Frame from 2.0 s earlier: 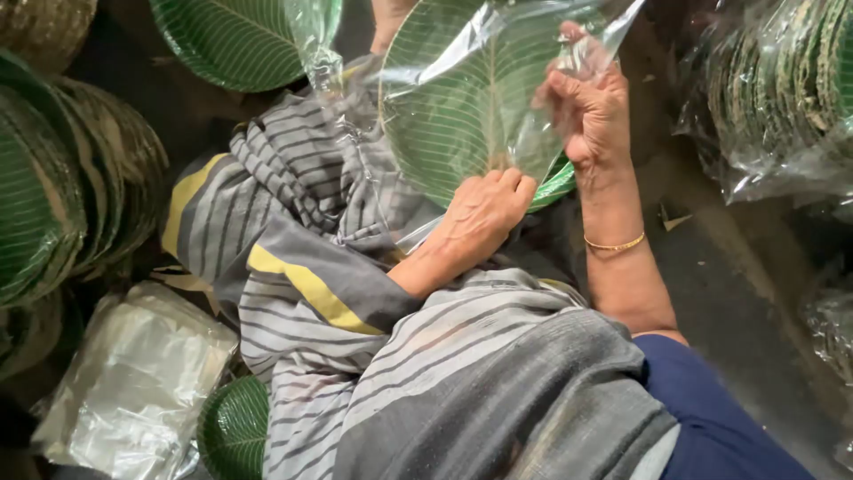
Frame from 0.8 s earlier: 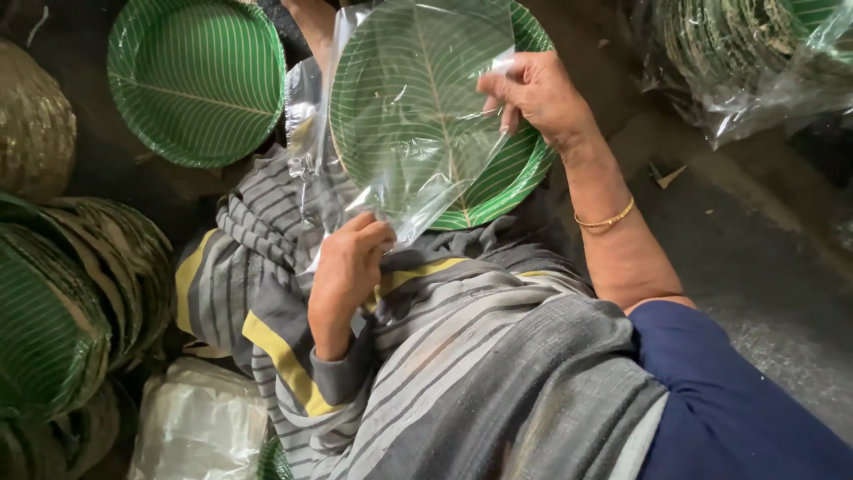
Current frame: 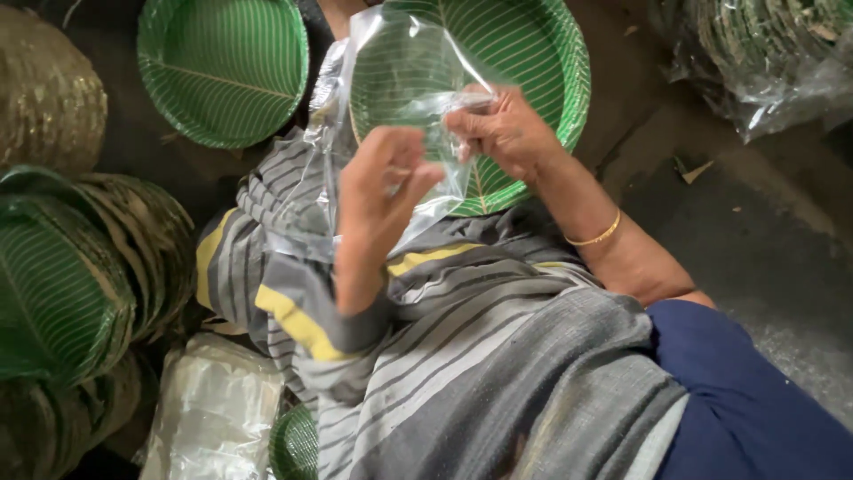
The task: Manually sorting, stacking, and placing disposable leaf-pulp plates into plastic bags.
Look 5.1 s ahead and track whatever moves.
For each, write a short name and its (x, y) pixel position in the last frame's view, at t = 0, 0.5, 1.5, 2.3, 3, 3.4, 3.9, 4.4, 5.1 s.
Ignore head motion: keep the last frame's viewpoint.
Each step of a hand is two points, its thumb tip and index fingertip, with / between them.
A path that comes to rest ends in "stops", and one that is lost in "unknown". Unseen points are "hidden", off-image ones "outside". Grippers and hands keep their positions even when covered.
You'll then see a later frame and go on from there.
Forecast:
clear plastic bag: (386, 140) (379, 146) (442, 114) (430, 17) (471, 13) (450, 35) (424, 45) (493, 99) (518, 112)
stack of green leaf plates: (469, 96) (469, 96) (469, 96) (469, 96) (469, 96) (465, 151) (457, 156) (488, 149) (567, 120)
left hand: (442, 170)/(421, 141) (253, 143)/(266, 161) (366, 203)/(368, 193) (302, 105)/(304, 78) (335, 145)/(329, 126) (354, 125)/(351, 127) (354, 113)/(343, 141) (399, 225)/(385, 233) (415, 198)/(402, 200)
right hand: (453, 119)/(457, 119) (466, 121)/(481, 132) (487, 73)/(492, 63) (560, 11)/outside (518, 77)/(503, 55) (536, 65)/(521, 56) (531, 76)/(481, 47) (615, 160)/(617, 160) (679, 153)/(675, 146)

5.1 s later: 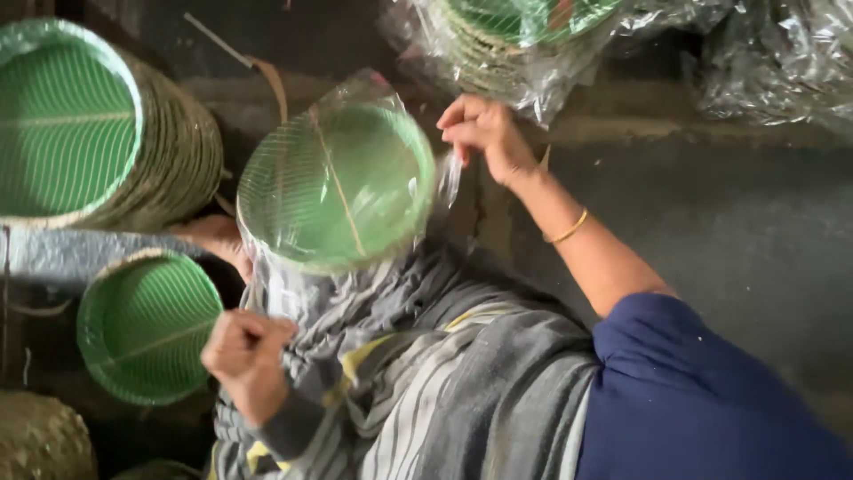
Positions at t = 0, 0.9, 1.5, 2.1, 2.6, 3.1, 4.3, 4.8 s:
clear plastic bag: (344, 187) (463, 44) stops
stack of green leaf plates: (337, 184) (443, 59) stops
stack of green leaf plates: (53, 120) (53, 120) (58, 167) (264, 310) (276, 283) (281, 236) (260, 307) (280, 291)
left hand: (279, 323)/(263, 335) (278, 322)/(273, 332) (146, 214)/(137, 211) (305, 305)/(303, 310) (299, 434)/(286, 454) outside outside (330, 448)/(325, 450)
right hand: (450, 133)/(446, 130) (537, 85)/(522, 98) (337, 317)/(328, 312) (276, 285)/(226, 263) (321, 222)/(261, 202) (330, 224)/(280, 218) (312, 311)/(251, 305) (333, 292)/(274, 281)

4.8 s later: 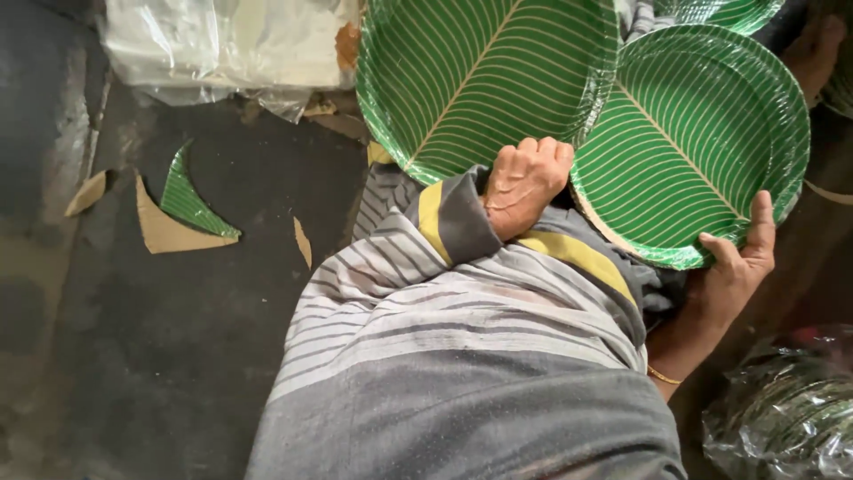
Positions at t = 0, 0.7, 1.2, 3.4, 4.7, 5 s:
stack of green leaf plates: (686, 147) (690, 130) (675, 135) (666, 124) (640, 127) (734, 171)
green leaf plate: (486, 60) (701, 120) (685, 127) (664, 122) hidden hidden
green leaf plate: hidden outside outside outside (665, 111) (715, 141)
left hand: (555, 166)/(557, 161) (625, 245)/(625, 237) (614, 239)/(612, 233) outside (614, 231)/(616, 225) (657, 245)/(666, 235)
right hand: (706, 242)/(765, 190) (803, 218)/(750, 188) (755, 213)/(730, 192) (666, 214)/(690, 188) (697, 217)/(675, 209) (806, 236)/(755, 216)

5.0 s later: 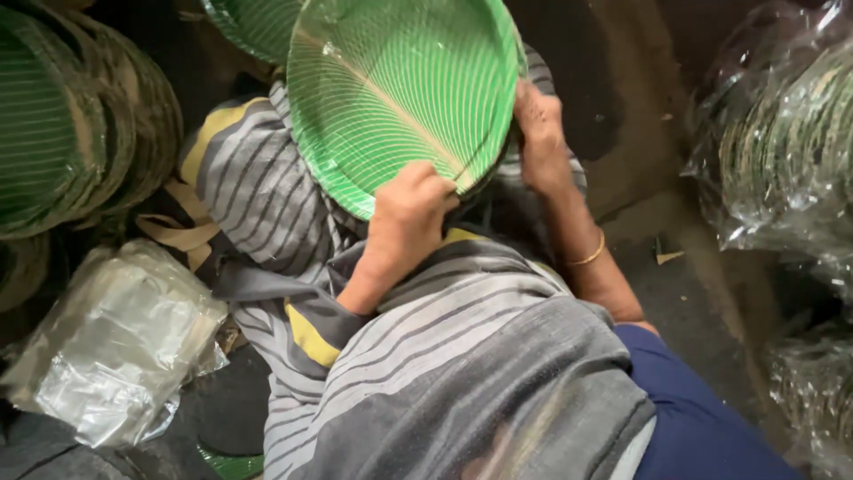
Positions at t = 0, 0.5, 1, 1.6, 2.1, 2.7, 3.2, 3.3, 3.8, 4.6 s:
stack of green leaf plates: (426, 107) (453, 138) (492, 90) (498, 75) (493, 106) (459, 96) (464, 97) (498, 160) (471, 105) (448, 117)
green leaf plate: (403, 93) (379, 101) (67, 137) (65, 153) stops
green leaf plate: hidden hidden hidden hidden hidden outside outside (488, 1) (472, 100) hidden
green leaf plate: hidden hidden hidden hidden hidden hidden hidden outside outside (572, 64)
left hand: (450, 202)/(443, 193) (381, 184)/(376, 189) (145, 172)/(123, 152) (531, 139)/(524, 68) (407, 81)/(407, 73) outside outside (509, 123)/(507, 111) outside (548, 32)/(540, 26)
right hand: (524, 84)/(492, 97) (477, 126)/(471, 68) (585, 123)/(631, 42) (562, 130)/(614, 68) (551, 157)/(551, 131) (525, 155)/(528, 124) (540, 138)/(522, 126) (562, 137)/(523, 133) (568, 159)/(550, 125) (530, 182)/(525, 165)

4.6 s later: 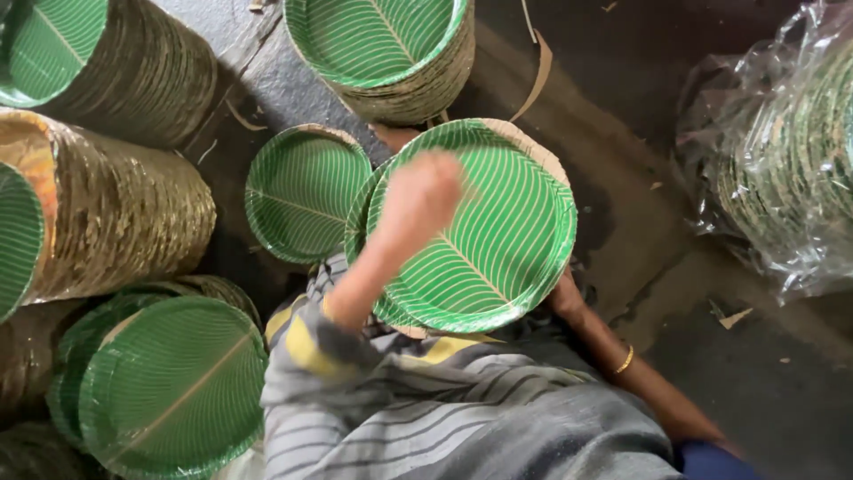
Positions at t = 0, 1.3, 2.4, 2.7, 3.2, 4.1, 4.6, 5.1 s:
stack of green leaf plates: (446, 247) (464, 244) (385, 299) (384, 297) (385, 295) (391, 287) (402, 268) (378, 278)
green leaf plate: (471, 224) (453, 274) hidden hidden hidden hidden hidden hidden
left hand: (463, 190)/(456, 189) (517, 333)/(509, 320) (376, 359)/(364, 334) (388, 338)/(382, 325) (386, 340)/(389, 332) (404, 331)/(397, 319) (278, 380)/(253, 362) (446, 352)/(383, 311)
right hand: (539, 272)/(530, 259) (530, 243)/(516, 227) (403, 358)/(394, 287) (404, 367)/(392, 291) (402, 350)/(403, 291) (416, 315)/(410, 281) (431, 296)/(428, 261) (414, 330)/(405, 278)

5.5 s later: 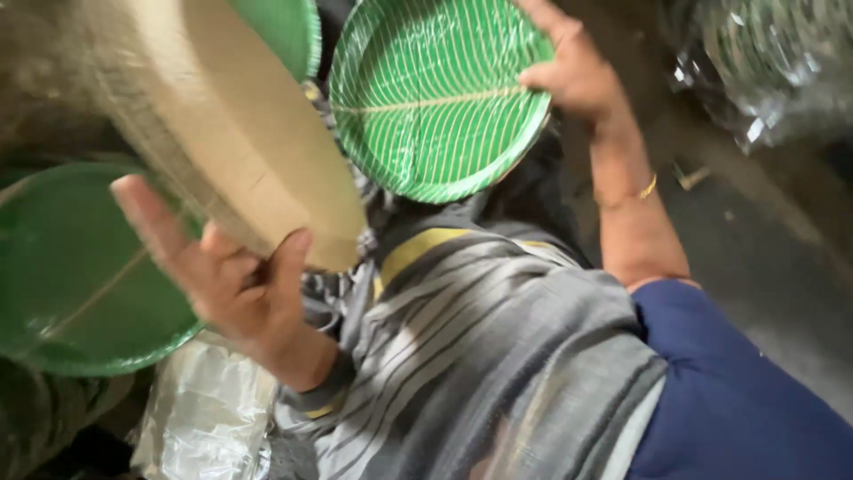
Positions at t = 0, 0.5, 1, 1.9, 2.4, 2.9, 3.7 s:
stack of green leaf plates: (443, 93) (481, 82) (468, 65) (488, 64) (440, 69) (451, 66) (425, 86)
left hand: (308, 234)/(266, 231) (378, 100)/(355, 63) (391, 85)/(380, 78) (395, 86)/(384, 89) (358, 65)/(349, 59) (371, 39)/(360, 36) (363, 71)/(345, 62)
right hand: (522, 78)/(501, 4) (571, 49)/(577, 17) (531, 52)/outside (413, 110)/(411, 22) (401, 166)/(380, 94) (390, 158)/(375, 74) (403, 200)/(361, 135)

